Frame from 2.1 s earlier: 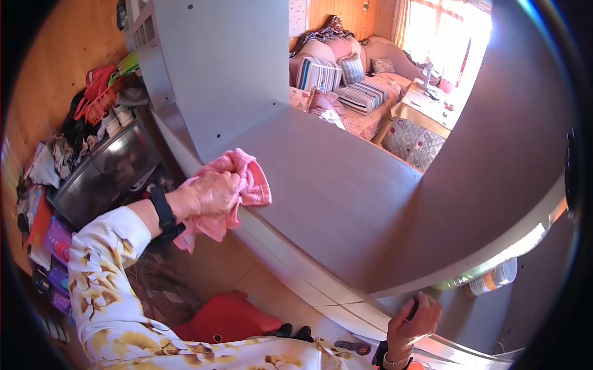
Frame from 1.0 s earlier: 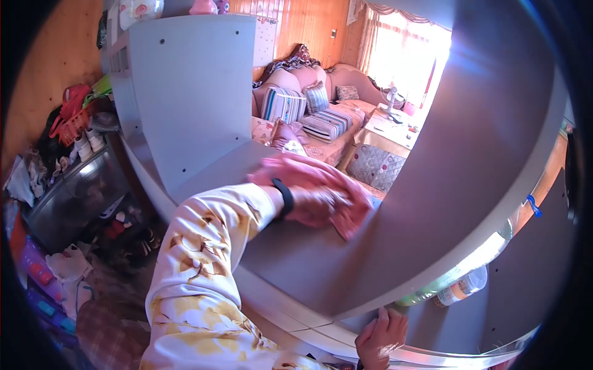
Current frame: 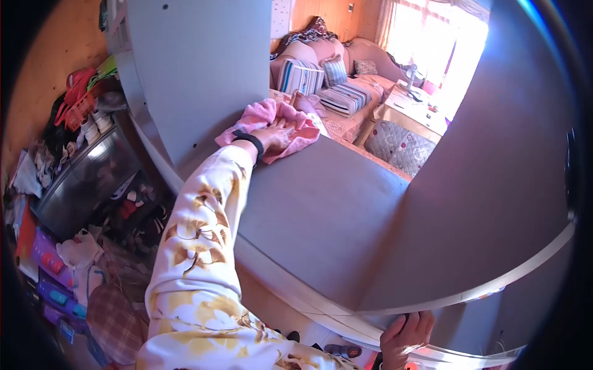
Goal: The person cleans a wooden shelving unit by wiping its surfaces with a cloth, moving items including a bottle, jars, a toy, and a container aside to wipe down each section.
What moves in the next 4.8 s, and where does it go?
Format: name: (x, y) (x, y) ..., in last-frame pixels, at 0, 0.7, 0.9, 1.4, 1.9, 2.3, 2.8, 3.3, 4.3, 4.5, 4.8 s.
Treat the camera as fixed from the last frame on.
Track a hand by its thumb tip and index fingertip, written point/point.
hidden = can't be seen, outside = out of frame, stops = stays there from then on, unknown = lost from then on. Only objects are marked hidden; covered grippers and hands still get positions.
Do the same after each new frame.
pink cloth: (273, 128) (296, 226) (250, 177) (276, 205) (258, 301) (206, 321) (127, 322) (294, 342) (267, 243) (287, 255) (319, 221)
left hand: (292, 146)/(300, 123) (282, 276)/(314, 250) (264, 199)/(274, 167) (287, 243)/(298, 204) (272, 331)/(281, 320) (195, 323)/(193, 313) (95, 323)/(90, 308) (284, 343)/(277, 323) (180, 222)/(198, 184) (138, 151)/(140, 128) (163, 165)/(169, 144)
right hand: (405, 317)/(412, 309) (409, 319)/(414, 311) (408, 317)/(413, 309) (401, 317)/(412, 310) (411, 314)/(415, 308) (411, 316)/(416, 307) (408, 322)/(412, 316) (384, 361)/(396, 345) (270, 256)/(306, 248) (321, 254)/(377, 224) (326, 228)/(366, 205)

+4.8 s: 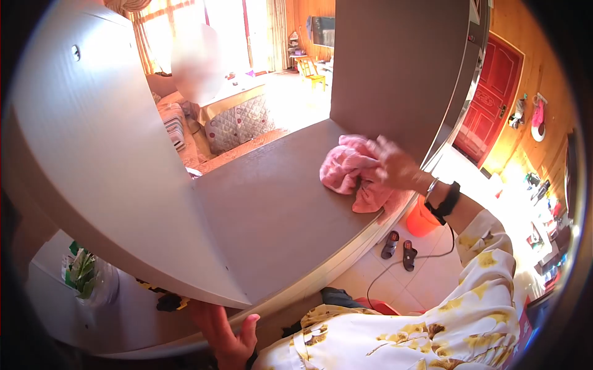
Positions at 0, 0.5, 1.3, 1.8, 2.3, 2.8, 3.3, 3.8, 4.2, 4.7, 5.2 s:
pink cloth: (357, 173) (345, 159) (322, 188) (311, 207) (319, 176) (307, 169) (323, 181) (258, 215) (290, 193) (331, 183) (242, 196)
left hand: (245, 318)/(216, 301) (191, 338)/(182, 323) (191, 336)/(174, 321) stops
right hand: (368, 167)/(366, 136) (337, 159)/(347, 134) (322, 200)/(308, 195) (280, 214)/(257, 205) (287, 180)/(288, 172) (281, 170)/(287, 167) (305, 170)/(310, 167) (246, 218)/(241, 216) (260, 196)/(254, 196) (311, 176)/(313, 175) (216, 200)/(216, 195)

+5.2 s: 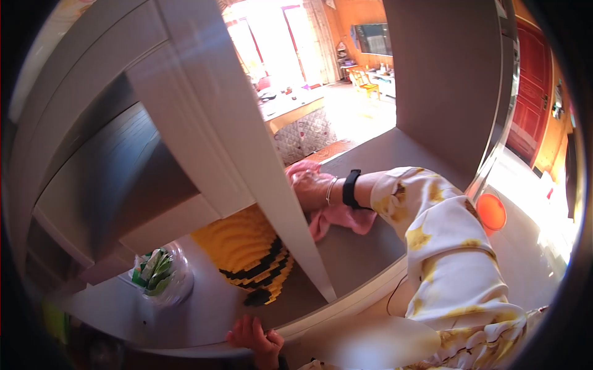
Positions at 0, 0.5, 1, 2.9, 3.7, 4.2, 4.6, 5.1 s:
pink cloth: (324, 202) (332, 205) (424, 257) (392, 203) hidden hidden (392, 237) (405, 238)
right hand: (300, 206)/(299, 201) (323, 214)/(323, 205) (428, 237)/(416, 234) (368, 216)/(360, 198) unknown

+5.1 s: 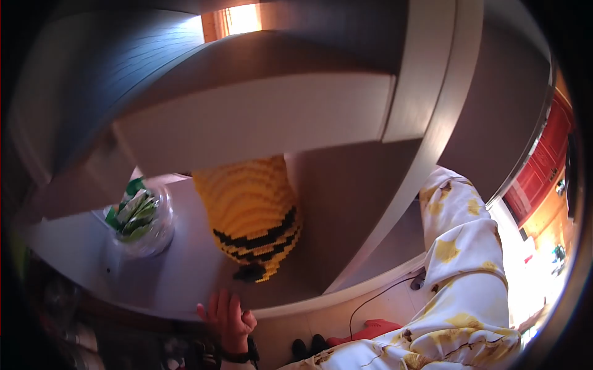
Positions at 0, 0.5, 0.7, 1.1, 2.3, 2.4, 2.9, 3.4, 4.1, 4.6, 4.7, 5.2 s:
pink cloth: (408, 248) (417, 253) (421, 255) (336, 358) (281, 336) (282, 334) (275, 336) (284, 356) outside (427, 275) (427, 275) (416, 286)
yellow building-block Pikachu toy: (250, 213) (250, 213) (250, 213) (250, 213) (239, 219) (237, 212) (241, 225) (215, 271) (429, 282) (431, 184) (434, 176) (442, 167)
left hand: (246, 311)/(232, 297) (248, 310)/(236, 295) (222, 322)/(212, 309) (211, 250)/(179, 204) (207, 228)/(176, 193) (193, 216)/(168, 188) (201, 227)/(219, 202) (189, 301)/(175, 250) (398, 349)/(398, 310) (425, 191)/(400, 174) (437, 189)/(406, 169) (447, 188)/(416, 159)

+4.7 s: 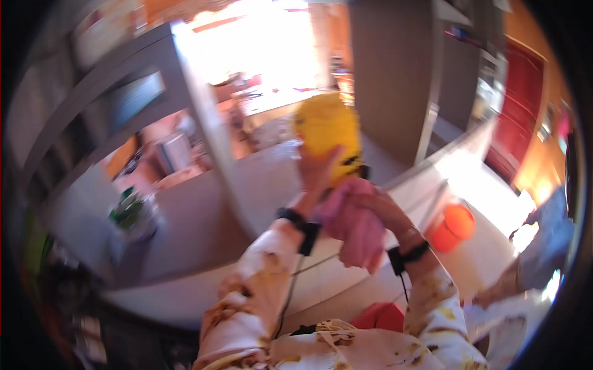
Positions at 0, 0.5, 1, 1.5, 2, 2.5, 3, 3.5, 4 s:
pink cloth: (352, 222) (350, 236) (355, 230) (359, 235) (340, 271) (286, 294) (163, 254) (162, 255) (205, 309)
yellow building-block Pikachu toy: (328, 137) (342, 131) (339, 129) (342, 130) (323, 133) stops
clear plastic container of green packets: (135, 216) (135, 216) (135, 216) (135, 216) (135, 216) (135, 216) (130, 216) (130, 221) (157, 260)
left hand: (340, 148)/(314, 142) (353, 146)/(322, 131) (350, 142)/(317, 134) (351, 145)/(311, 129) (312, 246)/(305, 226) (104, 238)/(111, 241) (117, 220)/(125, 216) (118, 229)/(126, 225) (141, 277)/(145, 264)
right hand: (357, 198)/(352, 188) (352, 224)/(365, 194) (358, 220)/(373, 190) (359, 228)/(373, 194) (343, 266)/(342, 240) (295, 292)/(292, 258) (152, 223)/(155, 225) (151, 224)/(148, 223) (211, 309)/(203, 265)

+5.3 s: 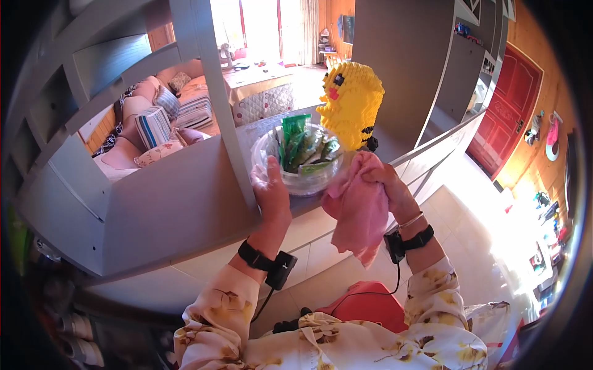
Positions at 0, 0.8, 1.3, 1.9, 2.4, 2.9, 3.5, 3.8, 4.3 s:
pink cloth: (358, 208) (327, 284) (158, 219) (133, 239) (124, 208) (113, 233) (192, 162) (133, 196) (203, 206)
clear plastic container of green packets: (298, 157) (276, 172) stops
left hand: (268, 157)/(260, 162) (218, 294)/(203, 271) (106, 264)/(101, 260) (113, 278)/(96, 264) (121, 286)/(99, 276) (119, 287)/(96, 274) (115, 272)/(98, 266) (111, 280)/(92, 268) (115, 274)/(98, 265)
right hand: (367, 178)/(354, 165) (346, 268)/(328, 252) (158, 208)/(146, 183) (136, 257)/(134, 218) (105, 210)/(105, 202) (106, 239)/(102, 225) (174, 159)/(180, 151) (120, 199)/(125, 195) (192, 204)/(196, 188)

